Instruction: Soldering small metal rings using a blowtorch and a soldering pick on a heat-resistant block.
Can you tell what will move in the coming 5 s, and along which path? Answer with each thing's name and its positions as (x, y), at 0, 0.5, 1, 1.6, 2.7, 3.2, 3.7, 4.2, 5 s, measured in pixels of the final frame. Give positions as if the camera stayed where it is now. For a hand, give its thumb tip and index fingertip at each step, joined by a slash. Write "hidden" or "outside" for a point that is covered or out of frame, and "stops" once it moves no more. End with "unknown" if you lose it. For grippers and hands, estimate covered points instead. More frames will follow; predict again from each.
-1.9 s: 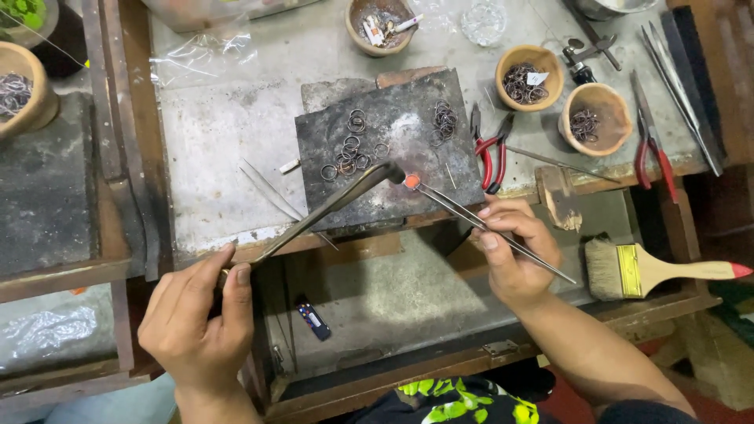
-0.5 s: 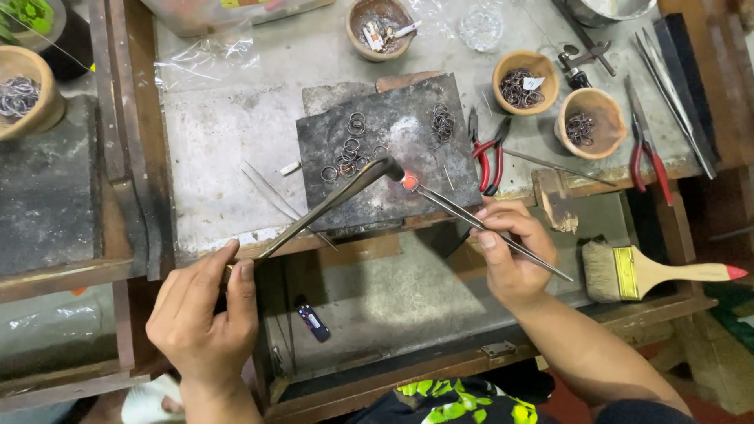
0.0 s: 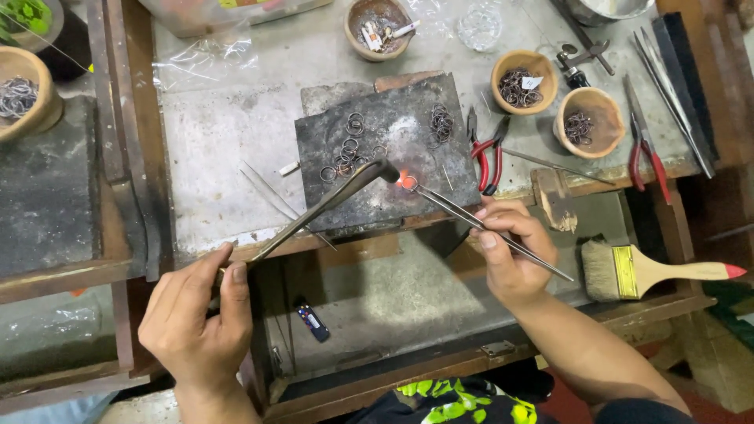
left hand: (235, 262)/(230, 250) (237, 260)/(230, 250) (233, 263)/(226, 251) (233, 263)/(227, 251) (225, 263)/(222, 253) (238, 255)/(232, 248) (239, 256)/(231, 245) (239, 262)/(235, 250) (254, 256)/(246, 245)

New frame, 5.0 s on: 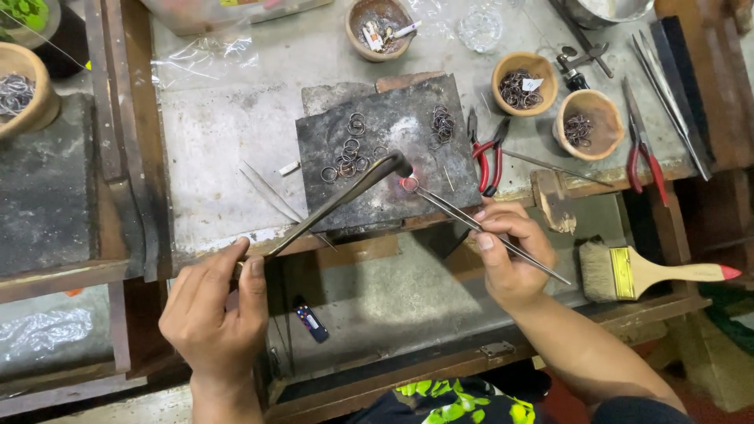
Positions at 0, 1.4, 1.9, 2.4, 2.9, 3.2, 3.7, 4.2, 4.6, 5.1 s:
gas blowtorch with bent neck: (318, 214) (308, 225) (294, 212) (294, 218) (275, 204) (275, 203) (309, 226) (309, 225) (305, 223) (314, 226)
long steel tweezers: (494, 236) (493, 236) (494, 236) (492, 236) (526, 236) (525, 236) (525, 208) (515, 211) stops
short piece of solder wire: (449, 179) (449, 179) (449, 179) (449, 179) (449, 179) (448, 179) (440, 200) (425, 203) stops
left hand: (255, 256)/(247, 245) (236, 262)/(231, 252) (216, 262)/(214, 250) (218, 265)/(216, 253) (203, 260)/(198, 250) (201, 262)/(196, 250) (232, 263)/(228, 253) (236, 265)/(230, 251) (231, 268)/(223, 249) (242, 264)/(234, 250)
right hand: (484, 236)/(485, 229) (484, 236)/(485, 229) (486, 237)/(487, 230) (482, 237)/(483, 231) (511, 229)/(518, 219) (508, 228)/(516, 219) (523, 203)/(515, 196) (508, 212)/(503, 204) (508, 208)/(500, 201) (507, 207)/(498, 200)

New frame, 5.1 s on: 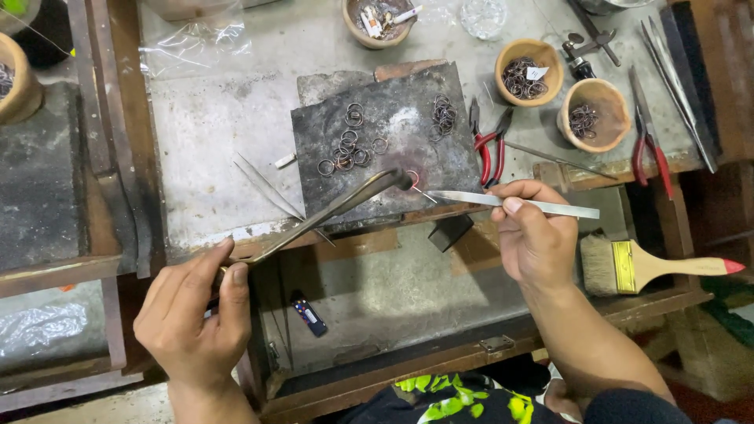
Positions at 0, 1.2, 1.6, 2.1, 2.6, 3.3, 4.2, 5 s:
gas blowtorch with bent neck: (311, 221) (313, 220) (316, 220) (280, 202) (252, 190) (254, 192) stops
long steel tweezers: (514, 204) (540, 200) (542, 213) (519, 215) (501, 210) (510, 194) (535, 190) (534, 206)
small metal ring: (410, 178) (410, 178) (410, 178) (410, 178) (410, 178) (419, 183) (449, 175) (450, 196)
short piece of solder wire: (424, 194) (451, 171) stops
left hand: (236, 261)/(228, 247) (242, 259)/(234, 245) (245, 260)/(237, 243) (209, 258)/(201, 243) (184, 262)/(178, 245) (186, 261)/(180, 243) stops
right hand: (509, 201)/(500, 194) (536, 197)/(532, 189) (536, 210)/(531, 197) (503, 214)/(506, 203) (481, 209)/(489, 199) (512, 193)/(506, 189) (536, 192)/(532, 185) (548, 208)/(540, 200)

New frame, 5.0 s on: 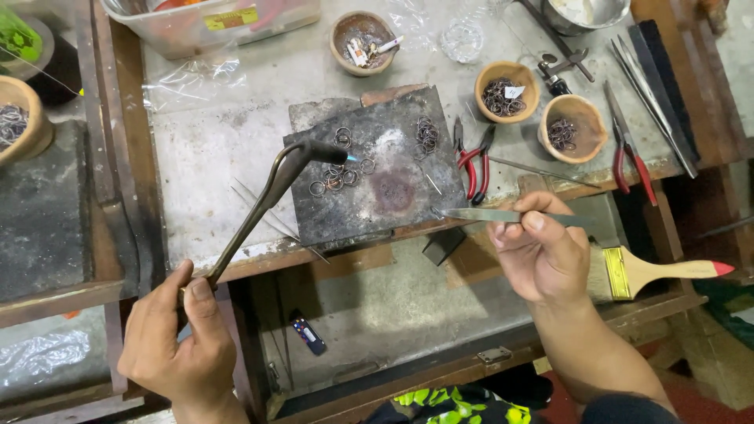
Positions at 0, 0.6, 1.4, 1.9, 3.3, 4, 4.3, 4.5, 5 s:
gas blowtorch with bent neck: (254, 216) (255, 215) (239, 211) (263, 222) (296, 242) (269, 230) (290, 250) (299, 238) (291, 241)
long steel tweezers: (515, 217) (512, 186) (457, 197) (460, 234) (486, 213) (510, 227) (516, 216) (516, 194) (488, 198)
small metal ring: (436, 211) (431, 139) hidden hidden hidden hidden hidden hidden hidden
left hand: (191, 279)/(186, 266) (192, 280)/(187, 266) (182, 282)/(176, 268) (202, 278)/(197, 266) (223, 296)/(210, 280) (204, 289)/(191, 275) (214, 303)/(202, 287) (217, 292)/(204, 283) (216, 292)/(207, 280)
right hand: (528, 219)/(520, 211) (500, 181)/(502, 169) (440, 197)/(445, 183) (448, 239)/(453, 234) (486, 220)/(485, 210) (512, 234)/(510, 226) (522, 218)/(518, 212) (520, 198)/(517, 189) (488, 203)/(487, 195)

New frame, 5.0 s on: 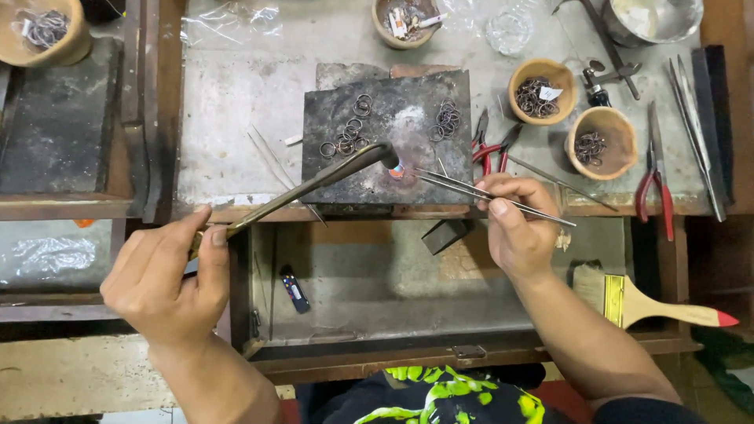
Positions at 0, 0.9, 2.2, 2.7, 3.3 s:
gas blowtorch with bent neck: (292, 194) (288, 193) (284, 199) (270, 194) (284, 202)
left hand: (212, 223)/(206, 212) (208, 224)/(203, 210) (202, 227)/(199, 215) (186, 228)/(184, 213) (204, 230)/(199, 217)

